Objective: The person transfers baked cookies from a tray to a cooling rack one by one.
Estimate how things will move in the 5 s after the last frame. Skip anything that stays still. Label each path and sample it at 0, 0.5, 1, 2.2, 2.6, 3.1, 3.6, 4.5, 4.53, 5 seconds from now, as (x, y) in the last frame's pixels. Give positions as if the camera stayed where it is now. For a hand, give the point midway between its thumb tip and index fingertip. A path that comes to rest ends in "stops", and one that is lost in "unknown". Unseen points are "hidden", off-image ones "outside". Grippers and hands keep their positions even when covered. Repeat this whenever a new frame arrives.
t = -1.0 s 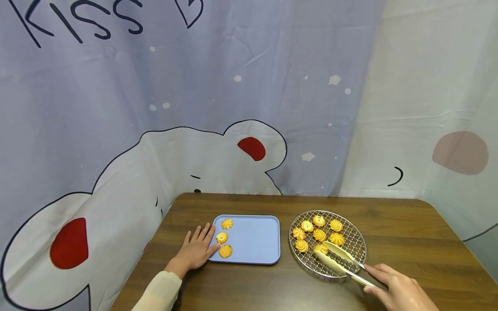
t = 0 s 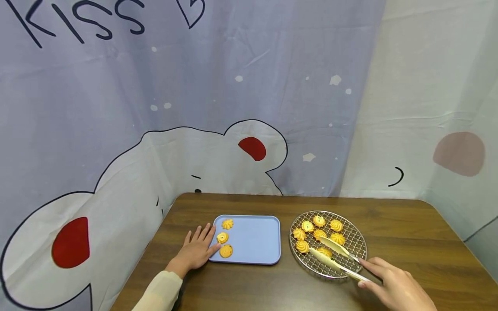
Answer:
tongs with cream tips: (348, 263) (320, 252) (299, 243) (258, 230) (255, 228) (253, 228) (253, 227) (264, 227) (266, 227) (285, 233)
star-shaped golden cookie: (227, 224) (227, 224) (227, 224) (227, 224) (227, 224) (227, 224) (228, 223) (237, 222) (239, 222) (257, 225)
right hand: (352, 270) (326, 254) (301, 243) (257, 229) (252, 227) (250, 227) (250, 227) (262, 229) (264, 229) (286, 235)

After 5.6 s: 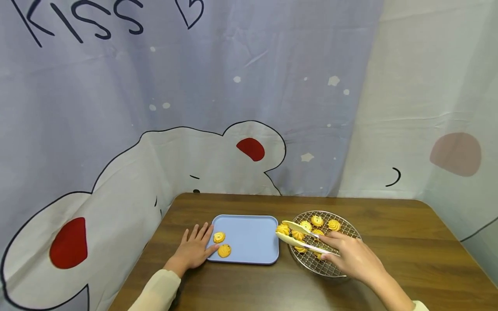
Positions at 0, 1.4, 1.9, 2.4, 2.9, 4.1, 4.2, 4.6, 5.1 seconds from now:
tongs with cream tips: (312, 241) (356, 263) (368, 269) (370, 271) (370, 270) (326, 251) (320, 249) (303, 243) (281, 236)
star-shaped golden cookie: (283, 230) (324, 246) (337, 252) (339, 254) stops
right hand: (316, 245) (361, 270) (373, 277) (375, 277) (376, 276) (330, 253) (325, 251) (307, 245) (283, 237)

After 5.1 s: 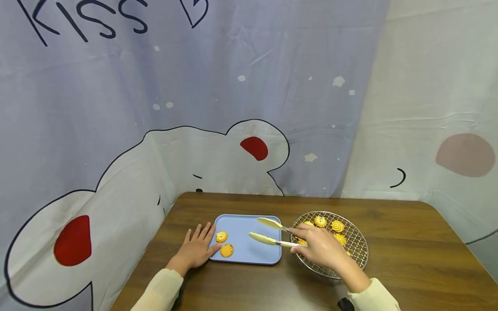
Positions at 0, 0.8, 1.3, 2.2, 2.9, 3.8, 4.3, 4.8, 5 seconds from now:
tongs with cream tips: (283, 237) (257, 233) (251, 233) (247, 232) (248, 231) (256, 232) (269, 234) (285, 236) (291, 238)
pale cookie with dark specks: (222, 237) (222, 237) (222, 237) (220, 234) (223, 232) (231, 230) (243, 230) (257, 230) (263, 231)
right hand: (286, 237) (258, 232) (251, 232) (249, 231) (247, 230) (256, 232) (271, 234) (287, 237) (294, 239)

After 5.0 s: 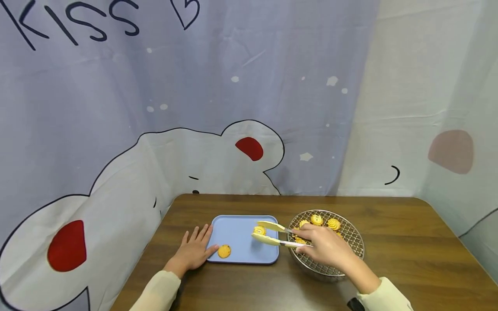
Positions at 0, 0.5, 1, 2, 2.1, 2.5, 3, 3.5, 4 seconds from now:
tongs with cream tips: (287, 238) (308, 242) (328, 247) (365, 252) (369, 253) (379, 254) stops
pale cookie with dark specks: (259, 231) (278, 233) (296, 235) (332, 236) (336, 236) (346, 237) (351, 239) (351, 241) (351, 243)
right hand: (290, 239) (312, 245) (332, 250) (370, 259) (373, 260) (383, 261) stops

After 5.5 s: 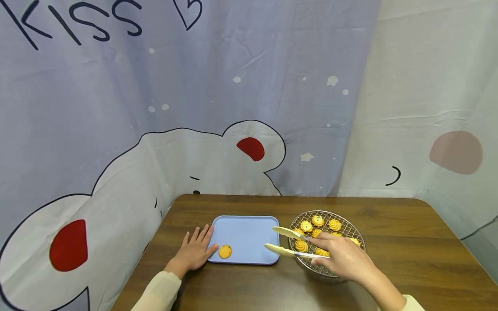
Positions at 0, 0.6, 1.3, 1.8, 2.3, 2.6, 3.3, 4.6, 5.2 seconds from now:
tongs with cream tips: (301, 246) (277, 248) (260, 248) (254, 250) (253, 250) (261, 247) (303, 247) (367, 277) (366, 279)
round golden cookie: (225, 251) (225, 251) (225, 251) (225, 251) (225, 250) (232, 246) (271, 240) (328, 262) (329, 266)
right hand: (305, 248) (279, 247) (261, 246) (254, 248) (254, 249) (262, 247) (306, 249) (373, 282) (373, 284)

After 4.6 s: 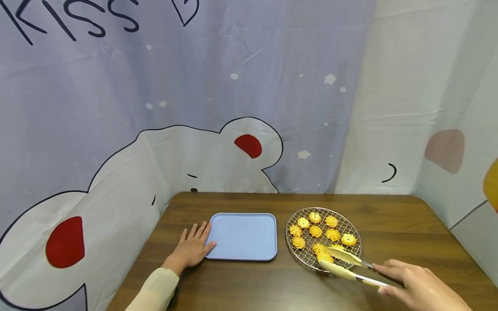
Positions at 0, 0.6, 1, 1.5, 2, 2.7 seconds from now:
tongs with cream tips: (363, 272) (362, 275) (364, 268) (380, 244) (391, 238) (398, 236)
right hand: (369, 277) (369, 279) (371, 273) (383, 249) (393, 241) (401, 239)

